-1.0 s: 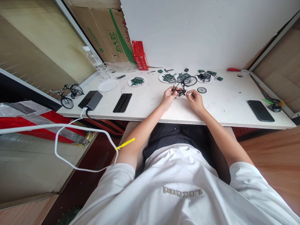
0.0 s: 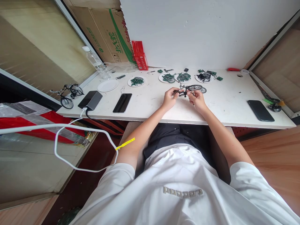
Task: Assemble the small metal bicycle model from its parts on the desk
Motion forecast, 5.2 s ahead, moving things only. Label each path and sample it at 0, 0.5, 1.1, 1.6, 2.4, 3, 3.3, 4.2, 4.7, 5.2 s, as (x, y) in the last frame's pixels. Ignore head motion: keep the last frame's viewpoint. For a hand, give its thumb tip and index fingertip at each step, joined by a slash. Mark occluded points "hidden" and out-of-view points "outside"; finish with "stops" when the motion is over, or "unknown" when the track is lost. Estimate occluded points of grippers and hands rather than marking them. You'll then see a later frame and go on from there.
partly assembled bicycle model: (186, 91) (186, 91) (186, 91) (186, 90) (184, 87) (182, 86) (182, 86) (180, 86) stops

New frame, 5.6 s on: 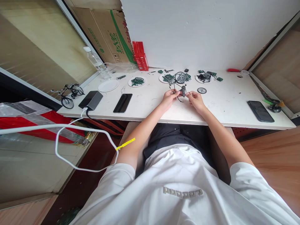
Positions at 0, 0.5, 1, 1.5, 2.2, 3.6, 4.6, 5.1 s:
small thin screwdriver: (188, 95) (189, 96) (190, 97) hidden hidden hidden hidden (203, 98)
right hand: (185, 93)/(187, 97) (185, 94)/(186, 97) (194, 88)/(190, 94) (199, 91)/(196, 93) (198, 95)/(196, 95) (197, 96)/(195, 98) (195, 92)/(195, 95) (183, 101)/(183, 101)

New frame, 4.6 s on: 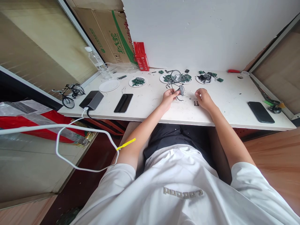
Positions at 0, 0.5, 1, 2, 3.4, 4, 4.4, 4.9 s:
right hand: (196, 93)/(196, 95) (183, 101)/(183, 101) (182, 103)/(182, 104) (183, 101)/(183, 102) (184, 97)/(186, 99) stops

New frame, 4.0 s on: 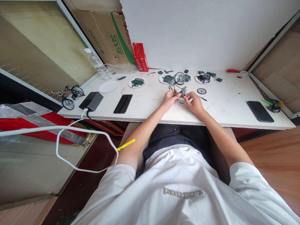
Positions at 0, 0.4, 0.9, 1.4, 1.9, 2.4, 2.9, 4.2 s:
right hand: (183, 97)/(186, 98) (183, 97)/(186, 99) (183, 98)/(185, 99) (182, 98)/(185, 99) (182, 98)/(185, 99) (182, 98)/(185, 100) (182, 99)/(185, 100) (179, 104)/(183, 102)

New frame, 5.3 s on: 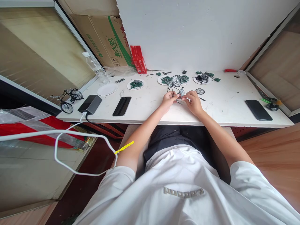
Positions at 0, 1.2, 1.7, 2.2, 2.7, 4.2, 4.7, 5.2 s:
partly assembled bicycle model: (178, 89) (176, 90) (176, 90) (175, 89) (170, 88) (161, 84) (165, 85) (168, 86)
left hand: (181, 94)/(175, 95) (183, 100)/(176, 96) (184, 100)/(175, 96) (183, 99)/(174, 95) (180, 97)/(170, 94) (170, 91)/(161, 90) (174, 95)/(165, 91) (176, 96)/(168, 93)
right hand: (182, 98)/(181, 98) (182, 97)/(186, 94) (184, 96)/(187, 94) (185, 94)/(187, 94) (187, 102)/(184, 94) (196, 95)/(197, 96) (195, 99)/(195, 98) (194, 93)/(193, 94)

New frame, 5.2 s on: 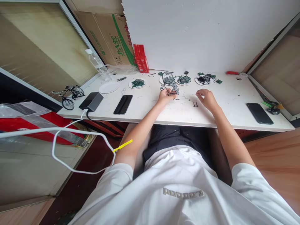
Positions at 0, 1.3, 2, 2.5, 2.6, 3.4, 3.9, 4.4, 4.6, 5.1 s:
partly assembled bicycle model: (170, 86) (172, 87) (148, 77) (142, 75) (146, 76) (166, 86) stops
loose small spoked wheel: (202, 92) (202, 92) (202, 92) (202, 92) (202, 92) (202, 92) (202, 92) (201, 92) (202, 89) (189, 99)
left hand: (178, 96)/(169, 93) (179, 98)/(172, 94) (161, 81)/(151, 83) (155, 78)/(145, 81) (160, 81)/(149, 83) (175, 95)/(168, 92) stops
right hand: (196, 94)/(194, 95) (186, 98)/(184, 98) (209, 83)/(216, 75) (210, 84)/(218, 76) (205, 86)/(212, 79) (187, 103)/(184, 104) (201, 95)/(199, 88) (199, 94)/(200, 92) (201, 92)/(201, 89) (189, 98)/(190, 95)

